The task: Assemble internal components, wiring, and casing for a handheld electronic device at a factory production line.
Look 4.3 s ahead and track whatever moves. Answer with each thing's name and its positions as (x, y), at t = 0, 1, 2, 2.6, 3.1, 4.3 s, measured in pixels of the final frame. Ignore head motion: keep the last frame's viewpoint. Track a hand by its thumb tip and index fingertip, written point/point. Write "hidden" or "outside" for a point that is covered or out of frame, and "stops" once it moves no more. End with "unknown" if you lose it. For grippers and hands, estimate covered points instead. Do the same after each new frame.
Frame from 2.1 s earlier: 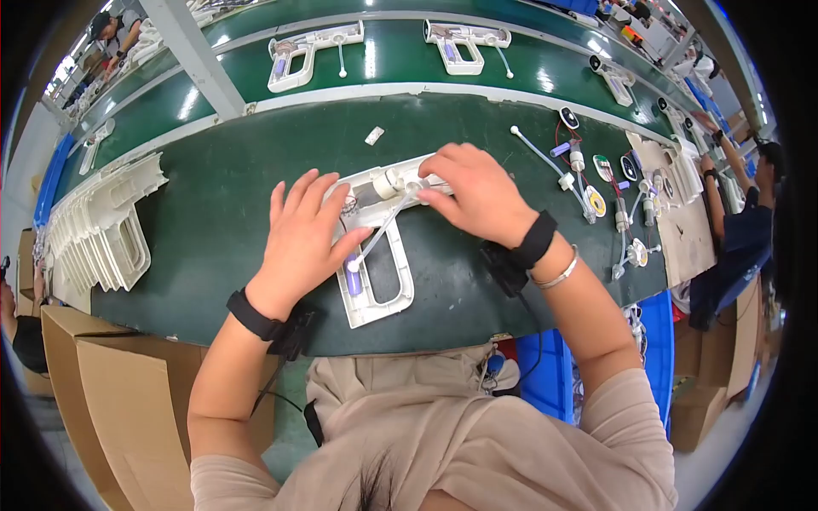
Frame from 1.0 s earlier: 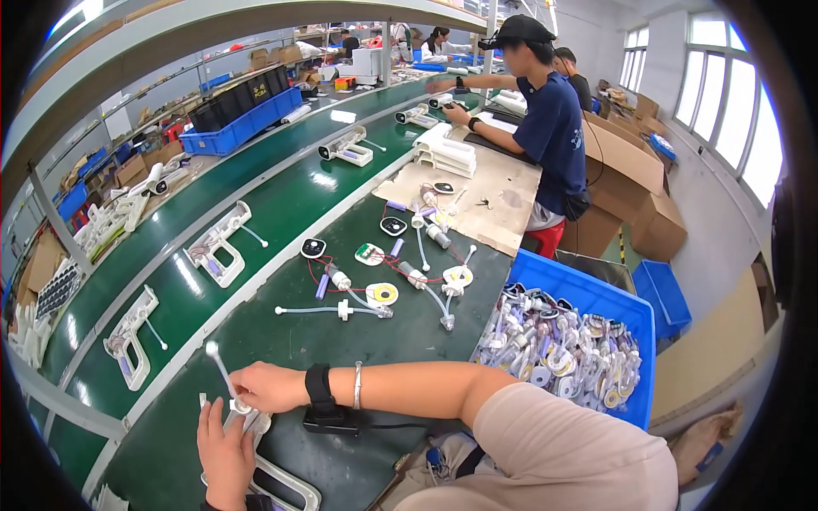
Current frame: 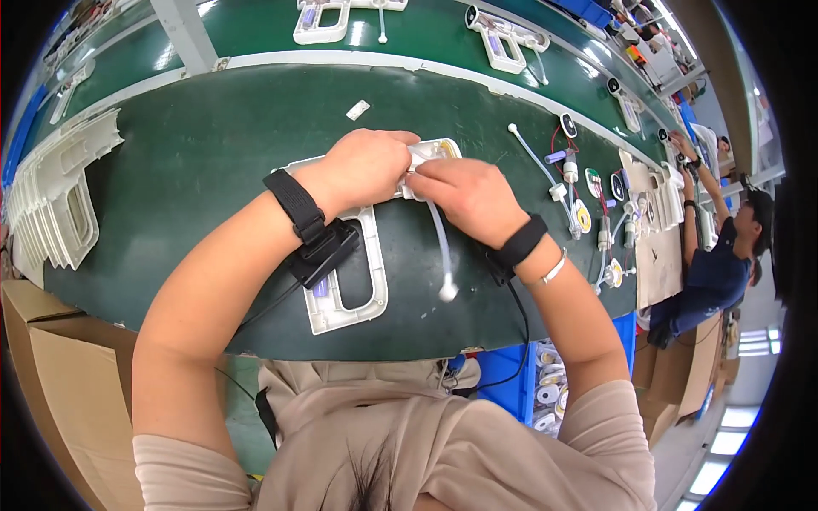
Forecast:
white gun-shaped casing with components: (360, 220) (363, 224) (361, 222) (350, 206) (353, 204) (365, 206)
motor pump assembly with tube: (409, 183) (406, 186) (414, 179) (366, 170) (371, 156) (382, 175)
left hand: (397, 174)/(394, 172) (397, 183)/(400, 177) (394, 186)/(398, 181) (329, 206)/(324, 180) (335, 191)/(325, 176) (361, 192)/(374, 154)
right hand: (432, 196)/(414, 181) (422, 227)/(419, 203) (431, 219)/(416, 192) (383, 185)/(371, 157) (386, 160)/(382, 140) (396, 210)/(387, 200)

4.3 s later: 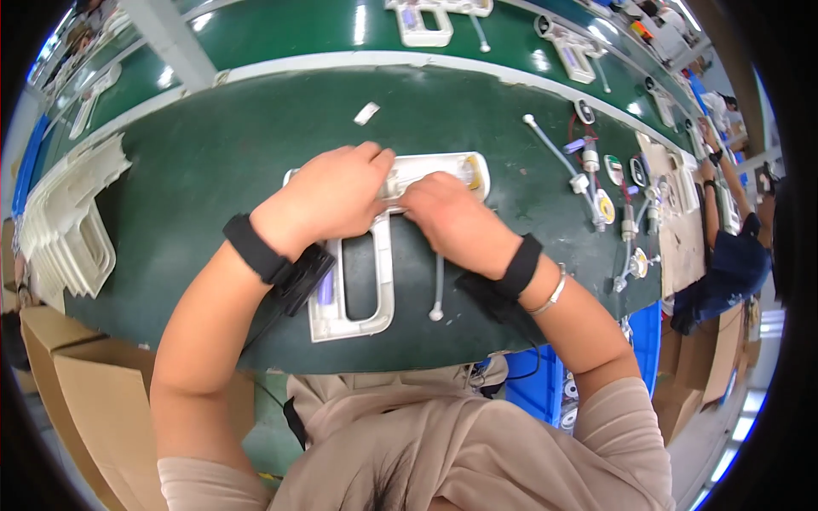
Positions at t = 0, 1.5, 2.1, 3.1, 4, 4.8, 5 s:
white gun-shaped casing with components: (380, 217) (364, 173) stops
motor pump assembly with tube: (394, 185) (370, 155) stops
motor pump assembly with tube: (591, 172) (591, 172) (591, 169) (631, 187) (635, 198) stops
left hand: (374, 204)/(383, 164) (334, 297)/(345, 256) (310, 315)/(314, 270) (329, 317)/(326, 283) (320, 315)/(317, 277) (304, 309)/(303, 268) (312, 307)/(304, 267)
right hand: (411, 220)/(401, 211) (518, 265)/(522, 257) (589, 222)/(599, 202) (580, 216)/(587, 194) (536, 271)/(548, 251) unknown

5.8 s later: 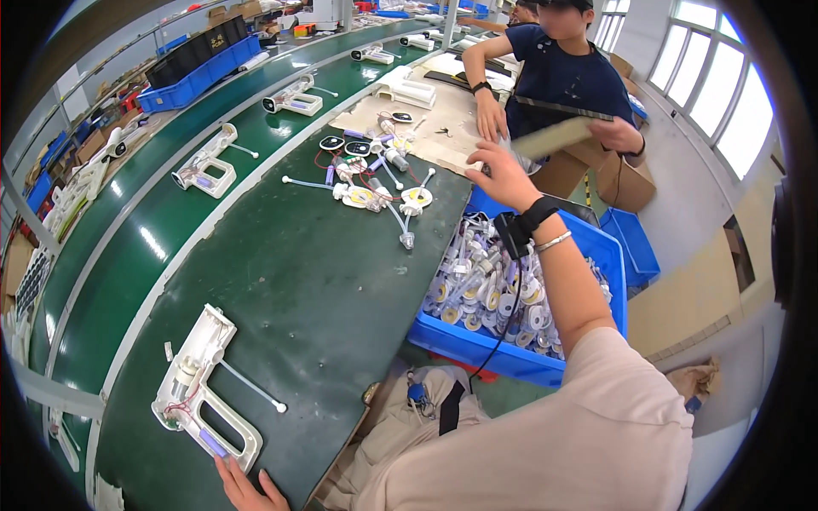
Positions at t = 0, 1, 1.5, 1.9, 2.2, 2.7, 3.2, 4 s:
black foam sheets with yellow backing: (560, 125) (474, 133) (430, 68) (267, 200) (291, 228) (251, 324) (181, 396) (214, 272)
left hand: (260, 472)/(229, 460) (257, 485)/(222, 472) (350, 433)/(327, 394) (390, 380)/(350, 328) (301, 362)/(254, 318) (277, 400)/(251, 378) (149, 462)/(164, 396) (178, 282)/(131, 249)
right hand: (469, 175)/(472, 163) (505, 152)/(501, 120) (441, 96)/(459, 53) (292, 265)/(256, 240) (320, 275)/(291, 248) (329, 297)/(330, 202) (269, 349)/(218, 271) (322, 357)/(281, 252)

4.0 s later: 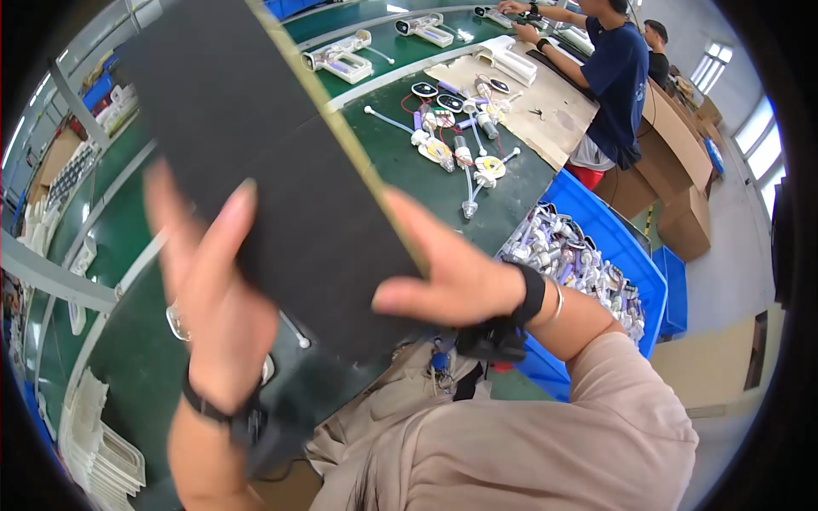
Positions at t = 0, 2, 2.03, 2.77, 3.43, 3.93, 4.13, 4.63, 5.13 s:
black foam sheets with yellow backing: (281, 185) (400, 178) (400, 180) (380, 186) (380, 186) (380, 186) (391, 199) (391, 195) (395, 191)
small black foam pad: hidden (434, 250) (436, 253) (333, 257) (197, 300) stops
left hand: (238, 188)/(187, 143) (422, 230)/(423, 246) (420, 232)/(421, 248) (297, 368)/(279, 349) (294, 394)/(257, 365) (356, 350)/(336, 307) (386, 263)/(388, 260) (408, 231)/(415, 241) (410, 230)/(415, 243)
right hand: (376, 306)/(364, 181) (445, 263)/(437, 242) (446, 265)/(437, 247) (355, 272)/(333, 236) (213, 299)/(204, 295) (436, 242)/(433, 230) (441, 267)/(429, 245) (440, 262)/(429, 242) (443, 257)/(437, 245)

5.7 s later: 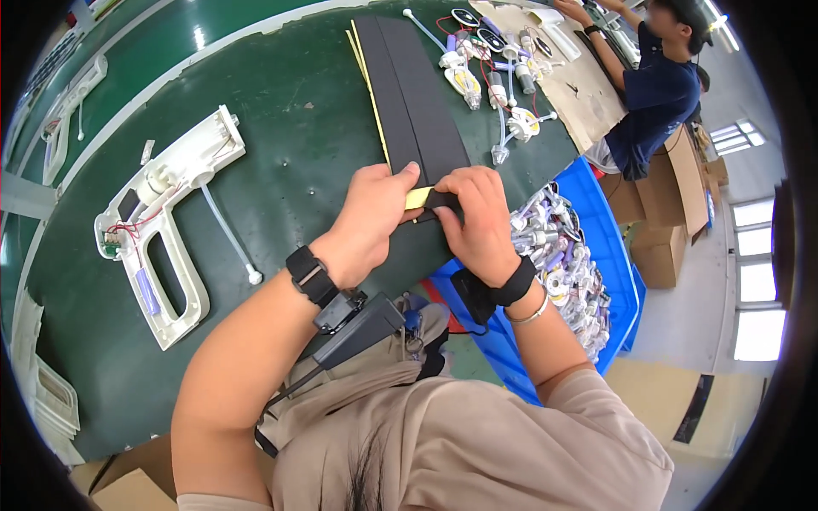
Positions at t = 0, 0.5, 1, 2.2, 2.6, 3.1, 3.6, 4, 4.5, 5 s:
white gun-shaped casing with components: (160, 211) (160, 211) (160, 211) (166, 29) (190, 0) outside stops
motor pump assembly with tube: (151, 185) (151, 185) (151, 185) (156, 17) outside outside stops
small black foam pad: (129, 204) (129, 204) (129, 204) (141, 26) outside outside stops
small black foam pad: (441, 199) (566, 142) (207, 225) hidden hidden (152, 21) stops
small black foam pad: hidden hidden hidden hidden hidden hidden hidden hidden (469, 193) (517, 161)
empty white gun-shaped casing half: hidden hidden hidden hidden hidden (27, 356) (35, 318) (118, 252) stops
left hand: (415, 163)/(415, 182) (410, 250)/(383, 218) (209, 411)/(204, 385) (172, 73)/(135, 71) (204, 22)/(166, 24) unknown
right hand: (445, 210)/(443, 187) (530, 184)/(534, 120) (147, 311)/(148, 275) (313, 241)/(307, 225) (328, 228)/(322, 213) (337, 205)/(335, 199) (409, 172)/(409, 163) (452, 200)/(470, 190) (459, 199)/(466, 185) (516, 165)/(512, 150)

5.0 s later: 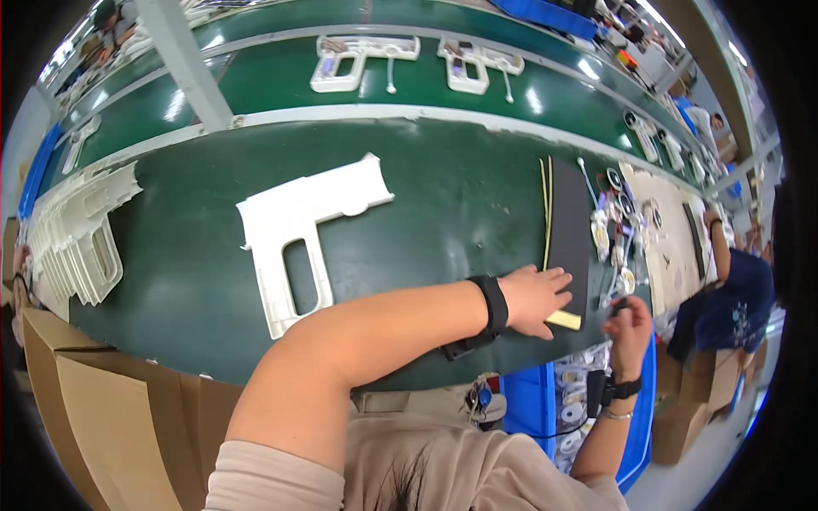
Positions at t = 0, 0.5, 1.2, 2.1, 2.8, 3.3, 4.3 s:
black foam sheets with yellow backing: (567, 236) (542, 196) hidden (570, 251) (574, 238) (571, 250) (571, 250)
small black foam pad: (619, 307) outside (377, 44) hidden (419, 40) (419, 40) hidden
small black foam pad: hidden hidden hidden hidden (585, 320) (444, 51) (433, 75)
left hand: (542, 336)/(566, 295) (258, 311)/(251, 254) (193, 311)/(190, 287) (558, 277)/(550, 288) (561, 285)/(553, 291) (399, 345)/(408, 307) (283, 289)/(281, 269)
right hand: (617, 309)/(617, 298) outside (390, 41)/(387, 30) (561, 316)/(568, 296) (584, 321)/(589, 302) (454, 57)/(440, 47) (446, 79)/(425, 71)

